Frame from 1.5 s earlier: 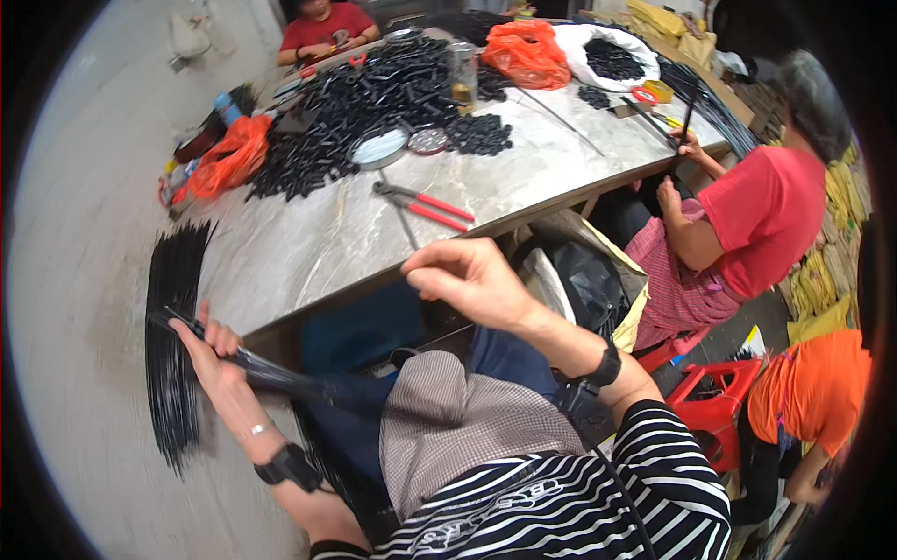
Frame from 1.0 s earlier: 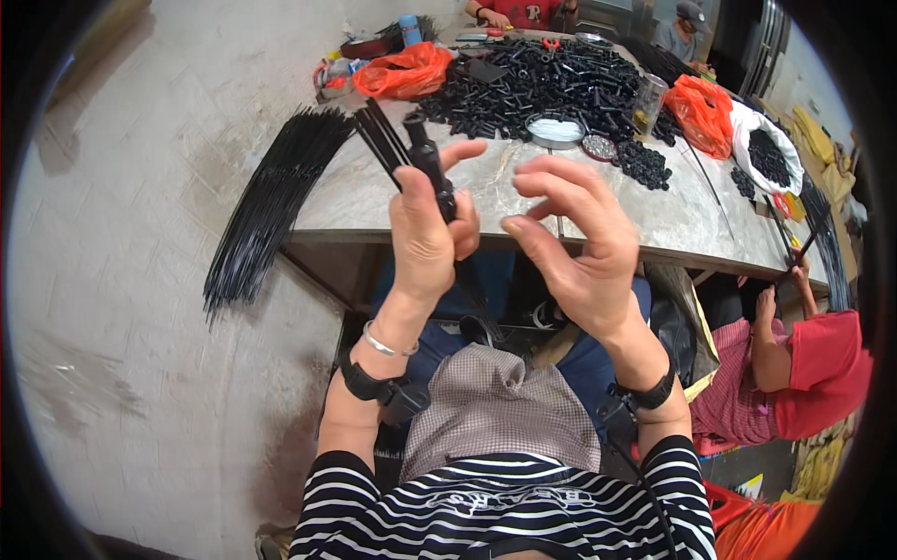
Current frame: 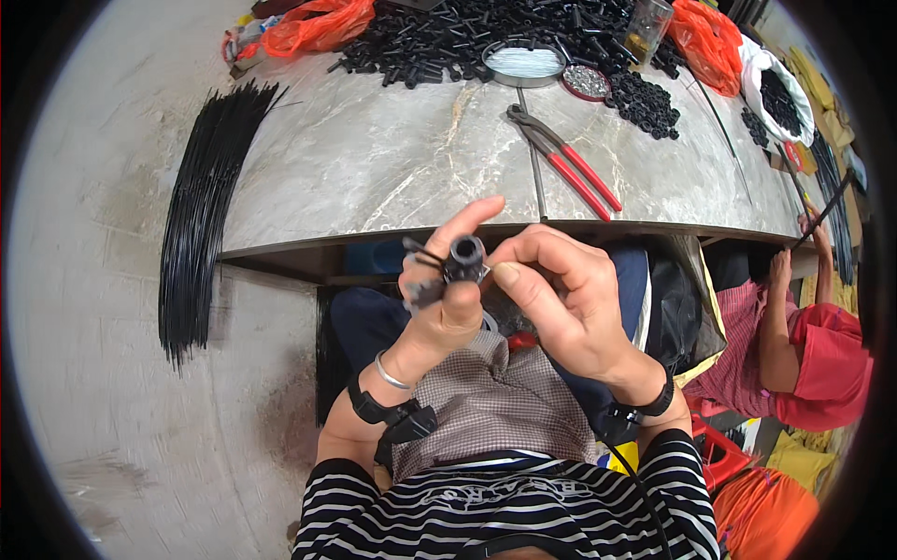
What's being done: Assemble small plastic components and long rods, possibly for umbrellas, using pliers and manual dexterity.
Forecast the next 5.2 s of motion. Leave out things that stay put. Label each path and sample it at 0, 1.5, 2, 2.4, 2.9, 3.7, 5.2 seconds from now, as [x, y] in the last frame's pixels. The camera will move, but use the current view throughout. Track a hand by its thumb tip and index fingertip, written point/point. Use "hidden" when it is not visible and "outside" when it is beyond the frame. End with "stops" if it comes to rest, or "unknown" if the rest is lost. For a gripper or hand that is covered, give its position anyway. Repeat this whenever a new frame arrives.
black umbrella shaft with bundle of ribs: [454, 273] [423, 277] [423, 241] [437, 237] [440, 241] [445, 257] [440, 257]
red-handled pliers: [561, 158] [561, 158] [563, 163] [523, 267] [519, 296] [529, 309] [520, 321]
left hand: [471, 298]/[484, 202] [409, 294]/[460, 272] [399, 229]/[457, 245] [421, 215]/[477, 221] [422, 225]/[479, 227] [425, 265]/[492, 238] [420, 268]/[486, 256]
right hand: [511, 269]/[503, 260] [623, 271]/[617, 247] [569, 187]/[573, 181] [567, 289]/[551, 247] [548, 343]/[553, 303] [568, 347]/[561, 316] [563, 372]/[551, 336]

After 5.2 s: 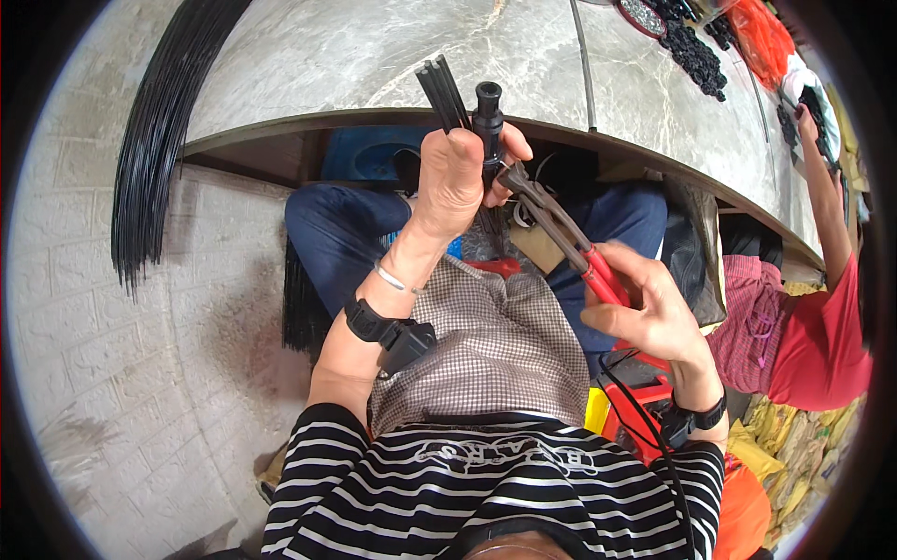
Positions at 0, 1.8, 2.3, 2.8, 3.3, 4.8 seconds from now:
black umbrella shaft with bundle of ribs: [476, 143] [461, 142] [439, 140] [449, 148] [457, 161] [439, 142]
red-handled pliers: [568, 238] [539, 274] [539, 285] [550, 283] [556, 286] [610, 145]
left hand: [458, 146]/[525, 156] [435, 151]/[509, 172] [379, 138]/[500, 166] [401, 150]/[501, 170] [423, 169]/[504, 176] [406, 102]/[462, 141]
right hand: [597, 310]/[587, 264] [579, 331]/[550, 274] [601, 322]/[535, 300] [610, 316]/[546, 304] [616, 318]/[553, 322] [619, 196]/[627, 170]

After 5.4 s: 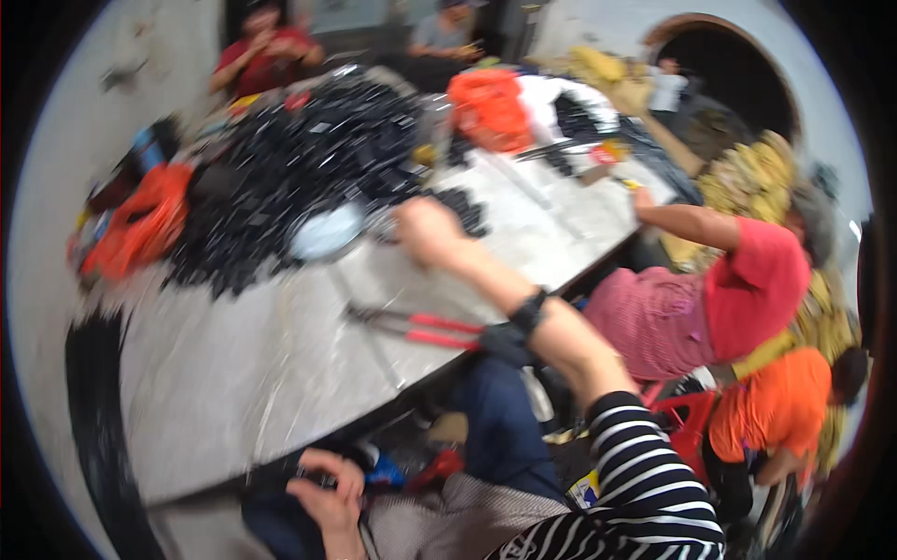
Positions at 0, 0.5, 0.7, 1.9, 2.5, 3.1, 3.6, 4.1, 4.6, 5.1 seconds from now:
black umbrella shaft with bundle of ribs: [322, 479] [321, 461] [330, 469] [327, 492] [350, 505] [368, 483] [371, 474] [359, 463] [334, 466] [325, 468]
left hand: [283, 484]/[336, 467] [292, 464]/[341, 458] [294, 475]/[344, 465] [317, 504]/[361, 485] [310, 513]/[353, 491] [361, 496]/[366, 426] [366, 488]/[371, 419] [357, 461]/[378, 415] [318, 466]/[349, 418] [305, 468]/[339, 417]
right hand: [408, 230]/[407, 228] [405, 224]/[401, 224] [399, 215]/[400, 218] [428, 212]/[420, 215] [450, 359]/[443, 355] [417, 463]/[407, 447] [413, 466]/[403, 451] [412, 462]/[406, 455] [388, 470]/[388, 448] [371, 472]/[361, 449]

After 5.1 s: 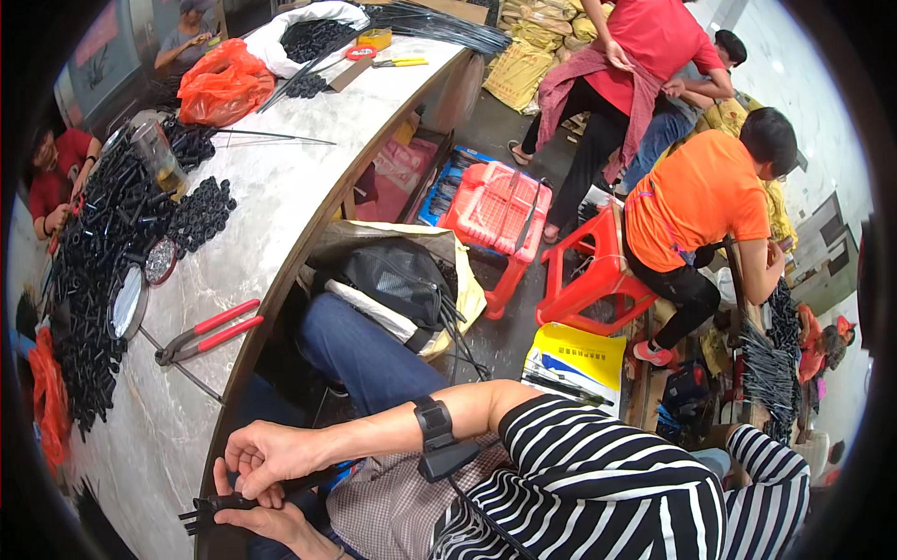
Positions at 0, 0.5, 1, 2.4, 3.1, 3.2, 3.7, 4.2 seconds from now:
black umbrella shaft with bundle of ribs: [228, 505] [236, 506] [242, 516] [239, 523] [223, 526] [210, 538] hidden outside
red-handled pliers: [209, 333] [209, 333] [209, 333] [320, 507] [298, 459] [294, 445] [325, 435] [329, 415]
left hand: [208, 515]/[216, 456] [212, 519]/[219, 459] [216, 526]/[241, 502] [226, 544]/[248, 479] [204, 546]/[219, 488] outside/[194, 506] unknown
right hand: [251, 491]/[238, 474] [251, 489]/[245, 476] [236, 401]/[214, 365] [350, 491]/[332, 493] [344, 463]/[323, 459] [331, 448]/[311, 440] [343, 435]/[328, 435] [349, 417]/[350, 421]

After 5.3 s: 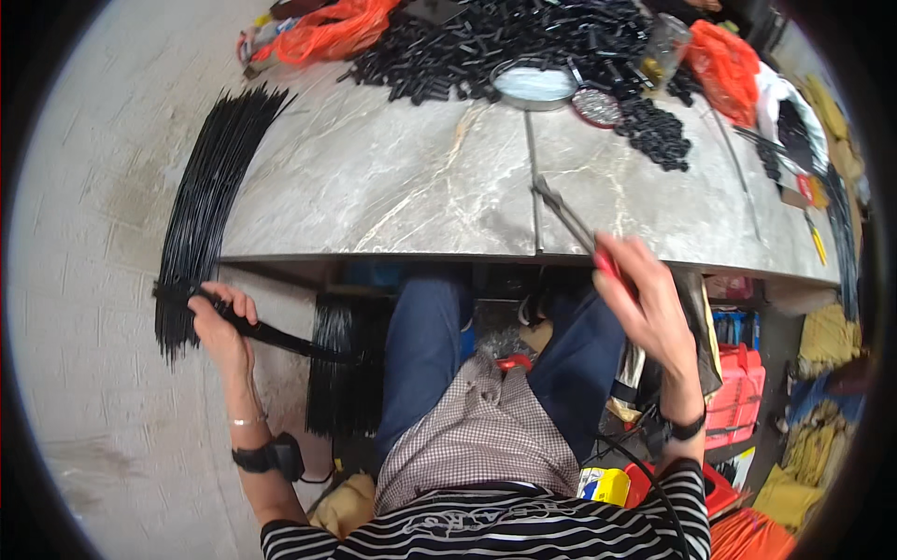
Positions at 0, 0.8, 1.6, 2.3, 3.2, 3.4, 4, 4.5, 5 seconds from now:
black umbrella shaft with bundle of ribs: [238, 322] [246, 309] [248, 328] [258, 332] [301, 305] [299, 308] [289, 329] [273, 349] [280, 346]
red-handled pliers: [586, 241] [593, 202] stops
left hand: [185, 295]/[224, 299] [209, 324]/[259, 300] [215, 342]/[264, 316] [233, 340]/[283, 327] [282, 305]/[321, 304] [281, 308]/[321, 306] [274, 330]/[318, 326] [262, 356]/[303, 346] [268, 352]/[309, 341]
right hand: [605, 281]/[605, 247] [608, 111]/[607, 108] [588, 114]/[582, 110] [509, 159]/[499, 149] [604, 106]/[604, 98] [605, 97]/[605, 91] [549, 150]/[543, 150] [497, 163]/[486, 155] [496, 163]/[503, 156]

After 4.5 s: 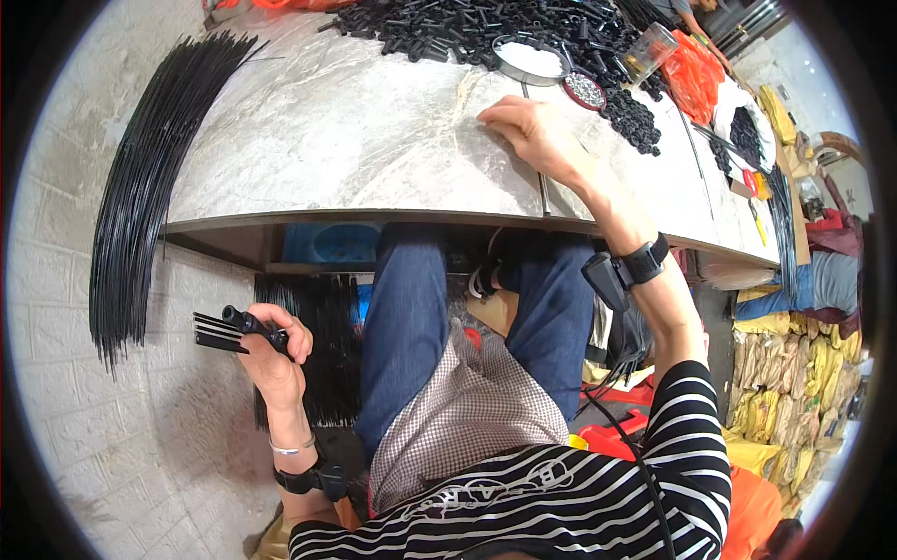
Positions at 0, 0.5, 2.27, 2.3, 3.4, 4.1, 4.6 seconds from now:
black umbrella shaft with bundle of ribs: [252, 330] [260, 326] [343, 288] [343, 288] [338, 288] [320, 270] [294, 268]
left hand: [242, 341]/[285, 324] [250, 334]/[292, 318] [345, 305]/[377, 252] [346, 306]/[377, 253] [339, 316]/[376, 257] [313, 281]/[359, 236] [283, 280]/[339, 230]
right hand: [499, 129]/[487, 121] [495, 130]/[498, 125] [386, 293]/[374, 296] [386, 294]/[374, 297] [376, 295]/[367, 294] [361, 280]/[350, 276] [450, 166]/[453, 161]

